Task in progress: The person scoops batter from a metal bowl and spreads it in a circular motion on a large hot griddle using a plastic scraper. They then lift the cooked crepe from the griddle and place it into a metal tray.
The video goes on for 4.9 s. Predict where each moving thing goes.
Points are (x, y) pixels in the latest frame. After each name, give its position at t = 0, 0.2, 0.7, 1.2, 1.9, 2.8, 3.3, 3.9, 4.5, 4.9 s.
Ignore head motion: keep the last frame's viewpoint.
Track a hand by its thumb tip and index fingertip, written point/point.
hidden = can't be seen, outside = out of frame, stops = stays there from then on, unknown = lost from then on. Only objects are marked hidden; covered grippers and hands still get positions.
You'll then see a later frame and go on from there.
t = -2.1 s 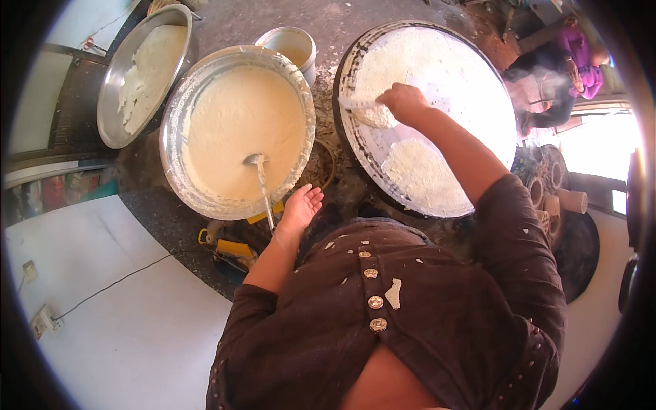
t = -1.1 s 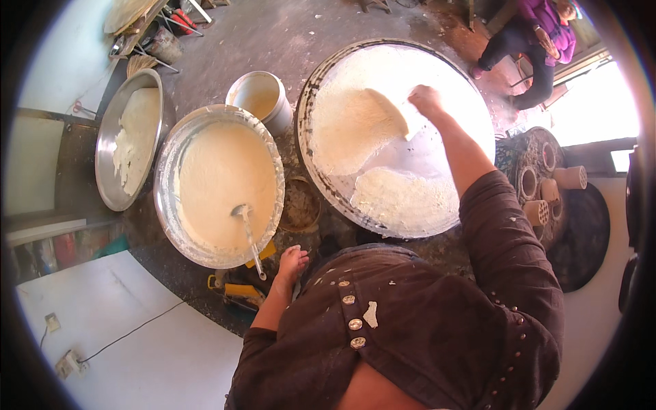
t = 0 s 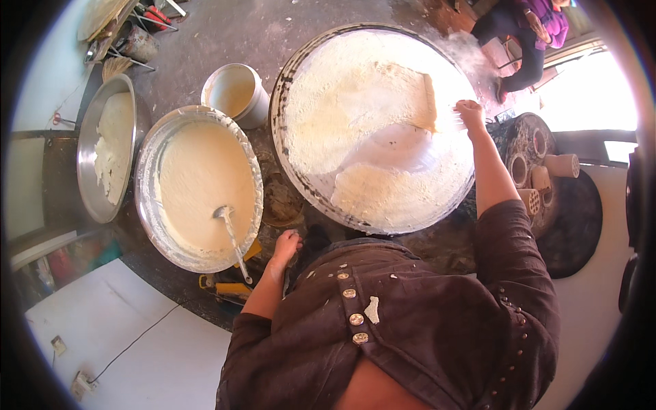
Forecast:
white slotted plastic scraper: (447, 115) (419, 104) (445, 105) (484, 123) (470, 155) (386, 144) (410, 146) (410, 157) (381, 163) (306, 153)
left hand: (296, 234)/(297, 231) (296, 236)/(296, 234) (295, 245)/(295, 243) (299, 234)/(299, 230) (296, 230)/(297, 228) (281, 237)/(284, 235) (282, 241)/(284, 239) (269, 248)/(273, 248) (267, 250)/(271, 248) (266, 268)/(269, 265)
right hand: (454, 101)/(453, 101) (424, 82)/(423, 82) (452, 101)/(451, 101) (491, 121)/(490, 121) (469, 156)/(470, 157) (407, 157)/(401, 152) (410, 157)/(413, 157) (411, 162)/(415, 161) (383, 174)/(388, 168) (320, 155)/(314, 150)

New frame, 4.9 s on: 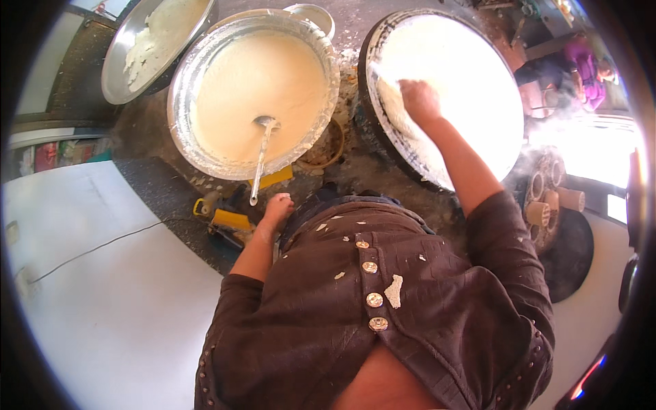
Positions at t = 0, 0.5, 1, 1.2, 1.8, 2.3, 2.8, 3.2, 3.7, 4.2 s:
white slotted plastic scraper: (395, 84) (439, 137) (354, 121) (338, 99) (435, 178) (479, 141) (440, 139) (432, 165) (468, 176) (504, 128)
left hand: (289, 199)/(291, 199) (292, 214)/(292, 212) (267, 215)/(269, 213) (260, 217)/(262, 216) (265, 208)/(267, 210) (285, 212)/(287, 209) (295, 211)/(294, 209) (289, 201)/(291, 199) (288, 199)/(290, 201) (315, 198)/(311, 194)
right hand: (409, 89)/(401, 86) (458, 138)/(451, 134) (365, 127)/(365, 122) (347, 109)/(350, 101) (452, 184)/(452, 179) (481, 144)/(481, 140) (449, 151)/(446, 151) (441, 186)/(439, 176) (482, 170)/(478, 169) (507, 135)/(505, 130)

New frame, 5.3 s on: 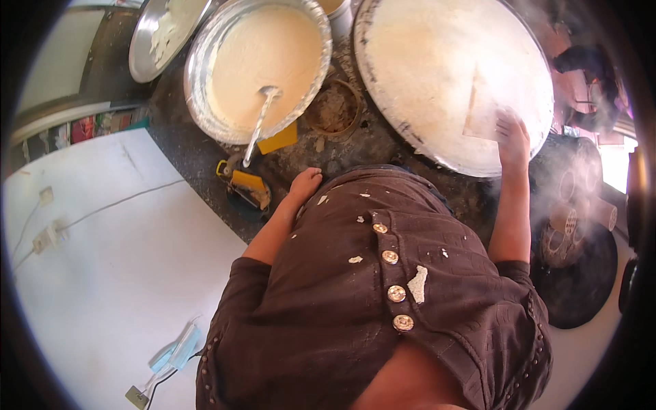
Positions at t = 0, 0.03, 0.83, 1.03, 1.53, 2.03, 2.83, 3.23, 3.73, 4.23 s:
white slotted plastic scraper: (488, 105) (487, 104) (372, 70) (365, 62) (396, 72) (406, 119) (365, 188) (385, 223) (429, 217) (420, 106)
metal ladle: (260, 121) (260, 121) (260, 121) (260, 121) (260, 121) (264, 111) (259, 92) (275, 58) (273, 84) (262, 81)
left hand: (320, 175)/(320, 171) (317, 177)/(318, 172) (271, 208)/(275, 207) (267, 204)/(270, 200) (252, 190)/(256, 189) (266, 152)/(262, 136) (250, 103)/(259, 98) (272, 39)/(279, 41) (264, 82)/(269, 81) (247, 75)/(251, 72)
right hand: (512, 116)/(507, 111) (508, 116)/(502, 111) (389, 78)/(382, 78) (384, 68)/(377, 70) (411, 82)/(404, 80) (420, 131)/(416, 133) (377, 208)/(376, 205) (390, 241)/(390, 237) (432, 233)/(432, 228) (425, 136)/(425, 127)

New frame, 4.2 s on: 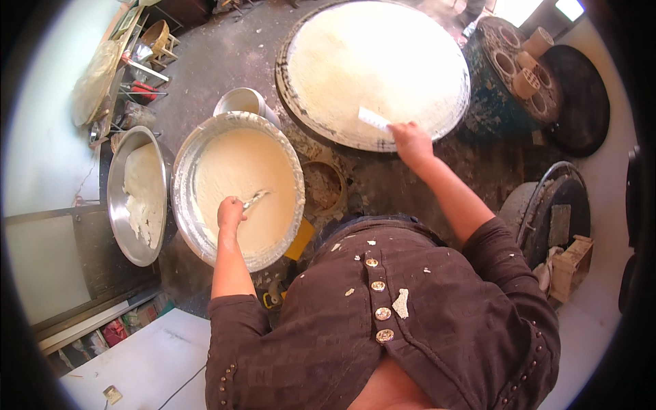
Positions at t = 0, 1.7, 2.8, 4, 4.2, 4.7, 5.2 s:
white slotted plastic scraper: (376, 121) (441, 126) (434, 116) (432, 122) (432, 130) (456, 156) (404, 151)
metal ladle: (252, 201) (265, 163) (265, 163) (265, 163) (265, 163) hidden hidden
right hand: (398, 136)/(392, 131) (453, 117)/(449, 118) (448, 123)/(447, 115) (447, 128)/(446, 122) (446, 135)/(444, 130) (469, 164)/(469, 160) (429, 142)/(424, 137)

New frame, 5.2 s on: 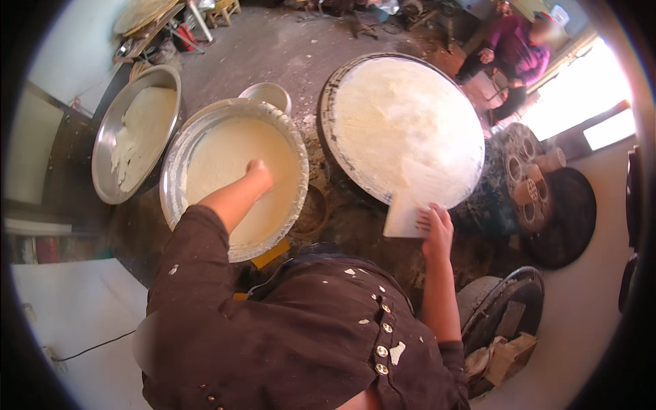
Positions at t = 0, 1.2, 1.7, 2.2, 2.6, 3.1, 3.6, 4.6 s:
white slotted plastic scraper: (408, 211) (411, 238) (398, 229) (397, 231) (396, 235) (394, 230) (385, 217) (390, 151)
left hand: (257, 186)/(259, 184) (262, 250)/(259, 245) (264, 248)/(258, 244) (263, 248)/(257, 244) (262, 247)/(258, 244) (264, 248)/(259, 244) (265, 253)/(258, 246) (270, 260)/(259, 249)
right hand: (433, 211)/(430, 206) (420, 246)/(420, 242) (409, 232)/(407, 229) (408, 235)/(406, 233) (406, 239)/(405, 236) (403, 233)/(403, 230) (396, 222)/(396, 217) (400, 171)/(395, 162)

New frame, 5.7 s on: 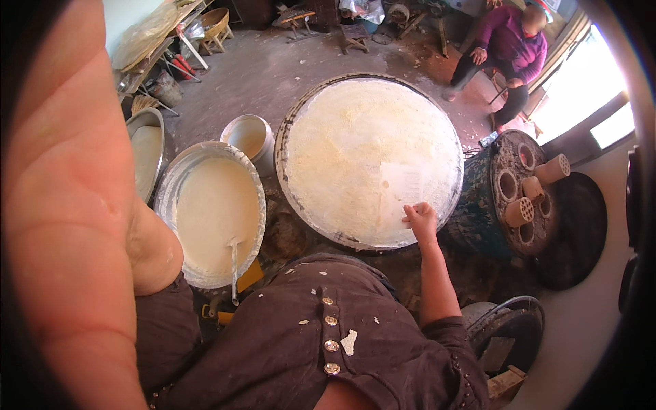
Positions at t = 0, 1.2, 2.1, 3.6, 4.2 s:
white slotted plastic scraper: (402, 187) (380, 221) (411, 160) (396, 321) (397, 344)
metal ladle: (235, 269) (235, 269) (235, 269) (217, 253) (225, 258)
left hand: outside/(570, 228) (62, 311)/(25, 263) (242, 240)/(237, 235) (216, 239)/(217, 239) (230, 237)/(229, 235)
right hand: (406, 206)/(410, 210) (387, 230)/(392, 233) (417, 180)/(419, 171) (400, 333)/(404, 329) (400, 358)/(403, 351)

